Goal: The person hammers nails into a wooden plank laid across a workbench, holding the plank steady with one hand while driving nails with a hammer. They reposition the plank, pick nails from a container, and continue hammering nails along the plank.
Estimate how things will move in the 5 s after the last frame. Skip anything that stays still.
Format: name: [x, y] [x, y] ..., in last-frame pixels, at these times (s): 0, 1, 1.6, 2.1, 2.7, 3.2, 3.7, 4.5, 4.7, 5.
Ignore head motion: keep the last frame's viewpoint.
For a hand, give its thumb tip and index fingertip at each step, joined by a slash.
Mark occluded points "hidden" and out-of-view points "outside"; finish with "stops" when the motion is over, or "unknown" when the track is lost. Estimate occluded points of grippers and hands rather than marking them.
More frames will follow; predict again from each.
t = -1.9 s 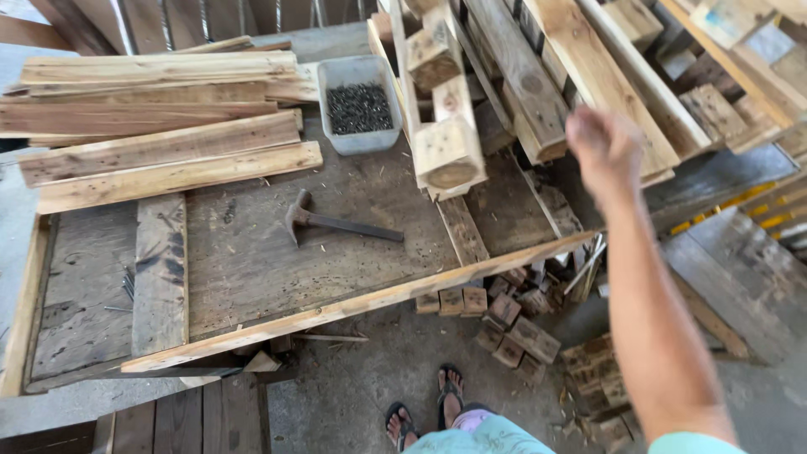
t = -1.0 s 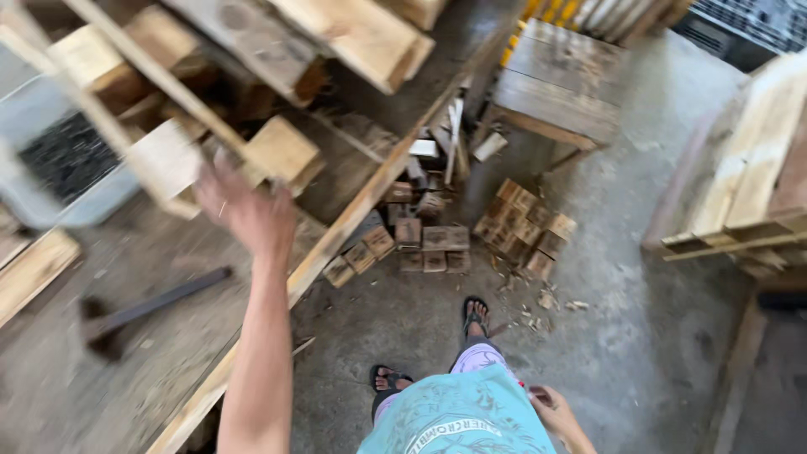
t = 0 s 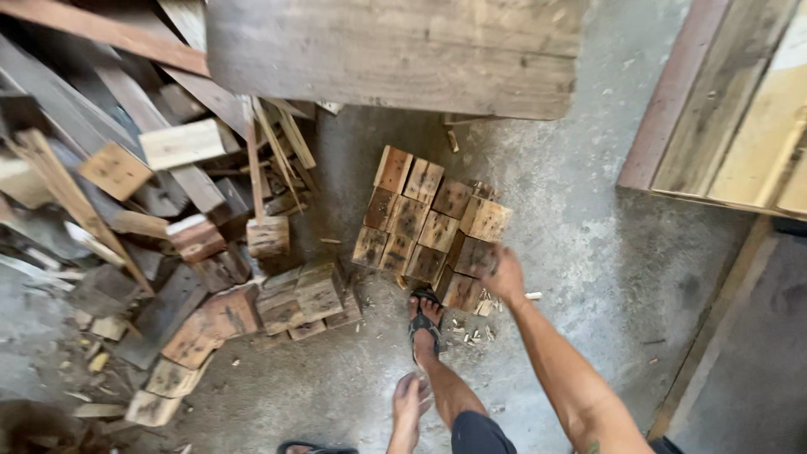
pale wooden block: [485, 219] [475, 337] outside outside outside outside outside outside outside outside
dark grey-brown wooden block: [474, 256] [432, 382] outside outside outside outside outside outside outside outside
orange-brown cracked wooden block: [462, 293] [398, 411] outside outside outside outside outside outside outside outside
left hand: [416, 353]/[413, 345] [366, 412]/[347, 405] outside outside outside outside outside outside outside outside
right hand: [452, 254]/[472, 221] [458, 349]/[471, 296] outside unknown

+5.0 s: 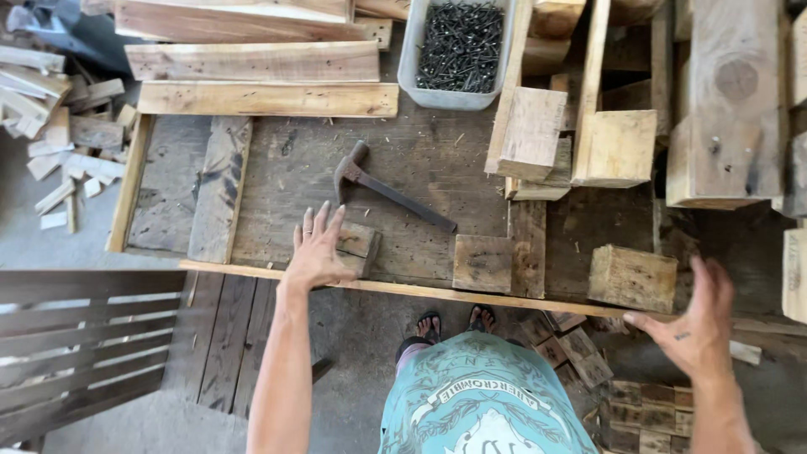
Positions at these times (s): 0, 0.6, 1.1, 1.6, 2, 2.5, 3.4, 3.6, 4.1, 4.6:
claw hammer: [388, 193] [388, 193] [388, 193] [388, 193] [382, 187] [464, 259] [679, 443] [675, 442] [663, 443] [673, 428]
light wooden plank with nail holes: [267, 100] [267, 100] [267, 100] [263, 100] [252, 119] [261, 194] [449, 261] [454, 259] [471, 257] [483, 257]
left hand: [360, 281]/[344, 206] [356, 292]/[347, 225] [289, 201]/[283, 193] [257, 93]/[265, 67] [242, 98]/[247, 81] [270, 193]/[257, 154] [475, 296]/[488, 234] [474, 293]/[491, 233] [477, 296]/[498, 234] [604, 316]/[626, 243]
right hand: [627, 320]/[694, 259] [585, 308]/[640, 279] [522, 295]/[528, 288] [400, 242]/[412, 221] [383, 197]/[388, 180] [458, 289]/[468, 270] [647, 448]/[652, 452] [644, 449]/outside [638, 451]/outside [642, 430]/[645, 435]

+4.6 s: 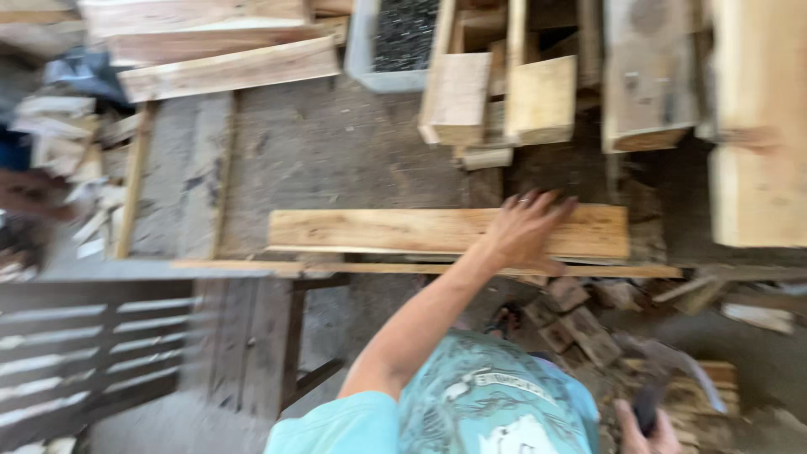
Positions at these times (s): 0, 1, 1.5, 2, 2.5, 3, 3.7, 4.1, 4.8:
claw hammer: [652, 388] [639, 387] [638, 396] [660, 326] [662, 306] [668, 299] [660, 305] [655, 306] [662, 314]
small metal nail: hidden hidden hidden hidden hidden hidden hidden [397, 26] [364, 35]
left hand: [558, 273]/[570, 197] [571, 272]/[577, 207] [568, 272]/[576, 205] [469, 273]/[478, 196] [465, 268]/[468, 204] [415, 46]/[407, 34] [434, 58]/[427, 46] [405, 25]/[406, 21] outside/[365, 0]
right hand: [620, 393]/[625, 398] [610, 391]/[615, 402] [611, 398]/[614, 407] [639, 341]/[657, 336] [637, 331]/[667, 338] [647, 282]/[672, 290] [627, 302]/[658, 306] [618, 302]/[661, 292] [621, 317]/[643, 329]

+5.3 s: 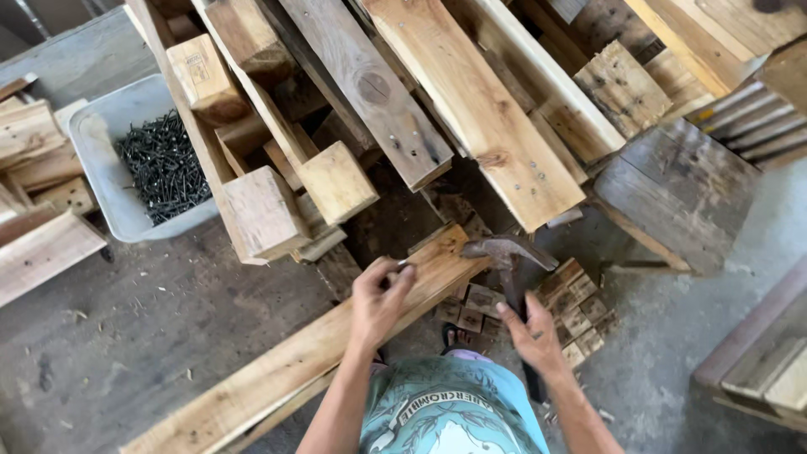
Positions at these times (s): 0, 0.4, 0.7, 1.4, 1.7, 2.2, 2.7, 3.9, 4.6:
claw hammer: [513, 290] [556, 305] [553, 299] [508, 284] [552, 297] [565, 329] [566, 325] [560, 303] [690, 262]
light wooden plank with nail holes: [303, 353] [303, 353] [303, 353] [303, 353] [313, 352] [323, 346] [329, 342] [320, 353] [303, 362]
small metal nail: [401, 264] [452, 259] [452, 264] stops
left hand: [408, 272]/[407, 272] [457, 264]/[450, 260] [457, 269]/[451, 264] [449, 273]/[447, 265] [456, 287]/[434, 246] [444, 299]/[405, 250] [441, 301]/[401, 254] [444, 301]/[410, 250] [447, 300]/[408, 251]
right hand: [501, 307]/[512, 309] [551, 330]/[552, 323] [552, 336]/[553, 323] [514, 319]/[520, 300] [552, 331]/[554, 307] [565, 358]/[566, 347] [566, 349]/[566, 343] [566, 334]/[566, 316] [625, 305]/[619, 292]

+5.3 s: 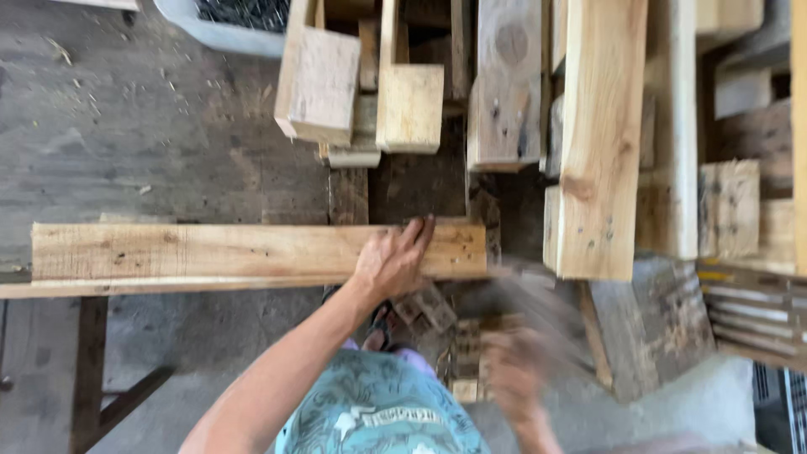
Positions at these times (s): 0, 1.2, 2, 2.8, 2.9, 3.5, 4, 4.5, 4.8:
claw hammer: [530, 322] [500, 277] [355, 282] [278, 241] [282, 239] [282, 240] [288, 242] [318, 235] [321, 235]
light wooden plank with nail holes: [261, 252] [302, 258] [306, 247] [290, 251] [291, 251] [312, 253] [335, 251] [316, 249] [315, 247]
orange-brown cracked wooden block: [139, 219] [139, 219] [133, 224] [118, 222] [124, 220] [105, 228] [45, 237] [85, 239] [84, 239]
left hand: [424, 280]/[427, 213] [173, 269]/[141, 263] [165, 219]/[165, 212] [161, 217]/[182, 212] [165, 218]/[181, 222] [145, 217]/[168, 221] [25, 179]/[52, 172] [83, 292]/[57, 262] [76, 293]/[57, 265]
right hand: [509, 353]/[523, 340] [487, 310]/[505, 297] [330, 307]/[352, 288] [280, 260]/[292, 231] [284, 262]/[296, 233] [278, 260]/[295, 230] [285, 263]/[296, 237] [311, 258]/[330, 244] [313, 257]/[332, 246]

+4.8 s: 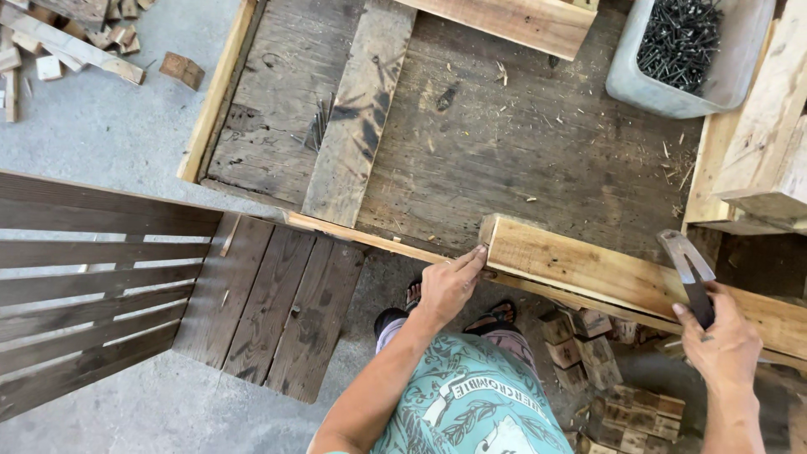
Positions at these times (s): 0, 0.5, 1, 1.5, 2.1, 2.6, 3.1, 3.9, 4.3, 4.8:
claw hammer: [694, 288] [692, 287] [688, 289] [687, 286] [697, 273] [710, 276] [709, 277] [718, 274] [715, 277] [711, 280]
light wooden plank with nail holes: [662, 293] [670, 293] [654, 292] [645, 293] [635, 294] [661, 298] [663, 298] [648, 293] [659, 296] [664, 298]
left hand: [476, 274]/[485, 250] [476, 270]/[485, 248] [492, 286]/[487, 210] [488, 277]/[500, 214] [489, 276]/[500, 212] [492, 280]/[502, 212] [489, 279]/[501, 214] [496, 283]/[484, 257] [485, 275]/[484, 257] [485, 274]/[484, 256]
right hand: [678, 305]/[703, 301] [678, 306]/[702, 295] [675, 305]/[703, 286] [680, 307]/[710, 287] [689, 297]/[717, 285] [691, 297]/[725, 278] [690, 294]/[723, 280] [692, 283]/[712, 280] [695, 297]/[727, 290] [693, 298]/[722, 285]

